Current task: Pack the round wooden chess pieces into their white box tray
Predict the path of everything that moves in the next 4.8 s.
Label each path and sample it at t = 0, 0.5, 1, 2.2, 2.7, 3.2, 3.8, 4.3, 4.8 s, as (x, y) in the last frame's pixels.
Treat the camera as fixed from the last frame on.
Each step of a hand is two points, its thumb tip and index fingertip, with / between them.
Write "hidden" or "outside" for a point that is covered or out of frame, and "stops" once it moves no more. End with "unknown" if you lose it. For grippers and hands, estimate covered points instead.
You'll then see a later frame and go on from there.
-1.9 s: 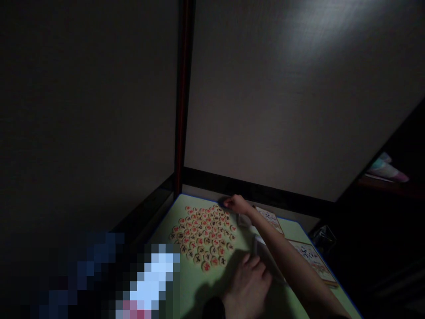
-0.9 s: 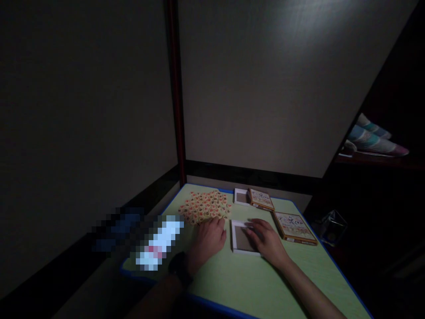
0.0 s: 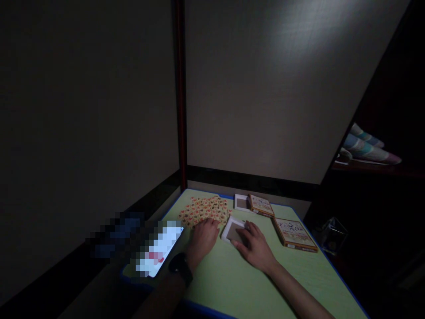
white box tray: (238, 234) (235, 235) (248, 246) (253, 257) stops
left hand: (215, 229)/(216, 229) (216, 230)/(216, 234) (241, 233)/(239, 238) (238, 236)/(236, 238) unknown
right hand: (234, 242)/(236, 231) (230, 244)/(233, 233) (246, 242)/(244, 230) (249, 221)/(247, 224) (205, 224)/(202, 230) (216, 212)/(214, 217) (250, 219)/(248, 223) (225, 196)/(220, 198) (210, 199)/(206, 200)

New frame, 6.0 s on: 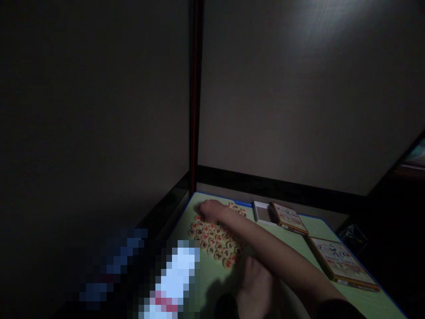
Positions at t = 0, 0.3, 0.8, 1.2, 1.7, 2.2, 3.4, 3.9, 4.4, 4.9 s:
white box tray: (294, 299) (294, 299) (294, 299) (294, 299) (294, 299) (288, 303) (297, 304) (301, 307) stops
round wooden chess piece: hidden hidden (281, 267) (276, 278) (273, 271) (270, 265) (267, 266) (270, 269) (270, 272) hidden
round wooden chess piece: hidden (202, 204) (284, 263) (290, 266) (292, 269) (287, 275) (286, 281) (285, 273) (273, 269) (271, 268)
left hand: (267, 280)/(272, 259) (273, 283)/(272, 266) (264, 249)/(265, 251) (268, 262)/(267, 262) (275, 277)/(272, 271) (269, 269)/(273, 264) (269, 270)/(270, 266) (271, 276)/(271, 272) stops
right hand: (204, 220)/(202, 217) (206, 214)/(203, 212) (288, 272)/(277, 266) (297, 276)/(280, 264) (298, 279)/(284, 270) (295, 283)/(281, 279) (296, 290)/(280, 283) (290, 278)/(283, 279) (277, 275)/(267, 270) (279, 276)/(271, 270)

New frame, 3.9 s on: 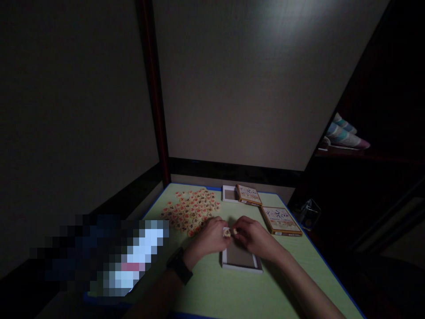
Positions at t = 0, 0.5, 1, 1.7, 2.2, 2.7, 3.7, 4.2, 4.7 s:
right hand: (239, 235)/(233, 237) (232, 236)/(224, 234) (234, 237)/(227, 234) (237, 238)/(228, 233) (248, 218)/(244, 216) (232, 209)/(225, 209) (242, 218)/(238, 218) stops

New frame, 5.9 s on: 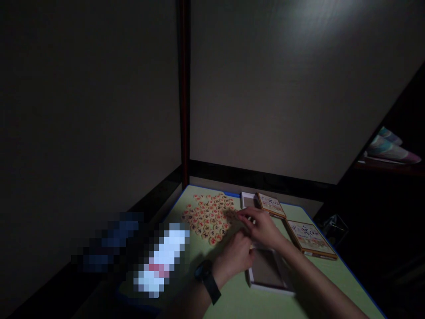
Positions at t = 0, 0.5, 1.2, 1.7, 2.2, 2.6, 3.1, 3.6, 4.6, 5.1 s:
pair of round wooden chess pieces: hidden hidden (222, 195) (234, 205) (229, 206) (229, 205) (203, 193) (205, 190) (266, 237) (264, 235)
right hand: (239, 217)/(234, 219) (193, 211)/(190, 211) (224, 201)/(217, 202) (240, 210)/(231, 213) (237, 212)/(226, 212) (235, 210)/(225, 208) (206, 197)/(200, 196) (209, 194)/(203, 192) (267, 243)/(263, 232) (268, 242)/(265, 232)

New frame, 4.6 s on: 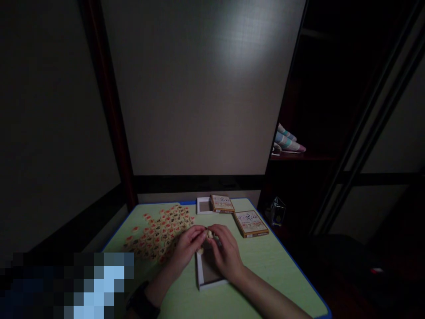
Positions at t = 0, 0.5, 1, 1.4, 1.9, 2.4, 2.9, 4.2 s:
pair of round wooden chess pieces: (210, 234) (207, 233) (205, 240) (207, 250) stops
left hand: (209, 233)/(207, 231) (205, 228)/(203, 239) (204, 226)/(203, 243) (201, 254)/(203, 246) (201, 253)/(204, 248) (201, 252)/(205, 250) (202, 250)/(205, 250) (156, 224)/(160, 219)
right hand: (211, 240)/(206, 231) (211, 239)/(207, 230) (209, 242)/(203, 235) (211, 250)/(207, 253) (211, 252)/(203, 249) (211, 249)/(207, 249) (213, 249)/(207, 249) (218, 239)/(212, 238)

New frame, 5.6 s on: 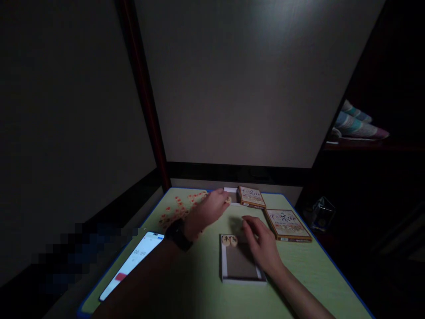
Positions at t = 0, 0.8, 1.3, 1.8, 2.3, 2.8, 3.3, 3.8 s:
pair of round wooden chess pieces: (228, 200) (240, 225) (242, 225) (239, 230) (242, 228) (238, 234) (228, 254) (227, 249)
left hand: (226, 203)/(228, 203) (237, 229)/(243, 224) (244, 232)/(240, 218) (241, 226)/(244, 227) (239, 222)/(243, 225) (237, 226)/(241, 218) (221, 221)/(219, 229) (224, 230)/(223, 239)
right hand: (245, 225)/(241, 221) (244, 224)/(245, 223) (245, 222)/(242, 221) (241, 226)/(237, 222) (242, 233)/(240, 222) (241, 237)/(237, 226) (230, 260)/(222, 255) (229, 254)/(220, 247)

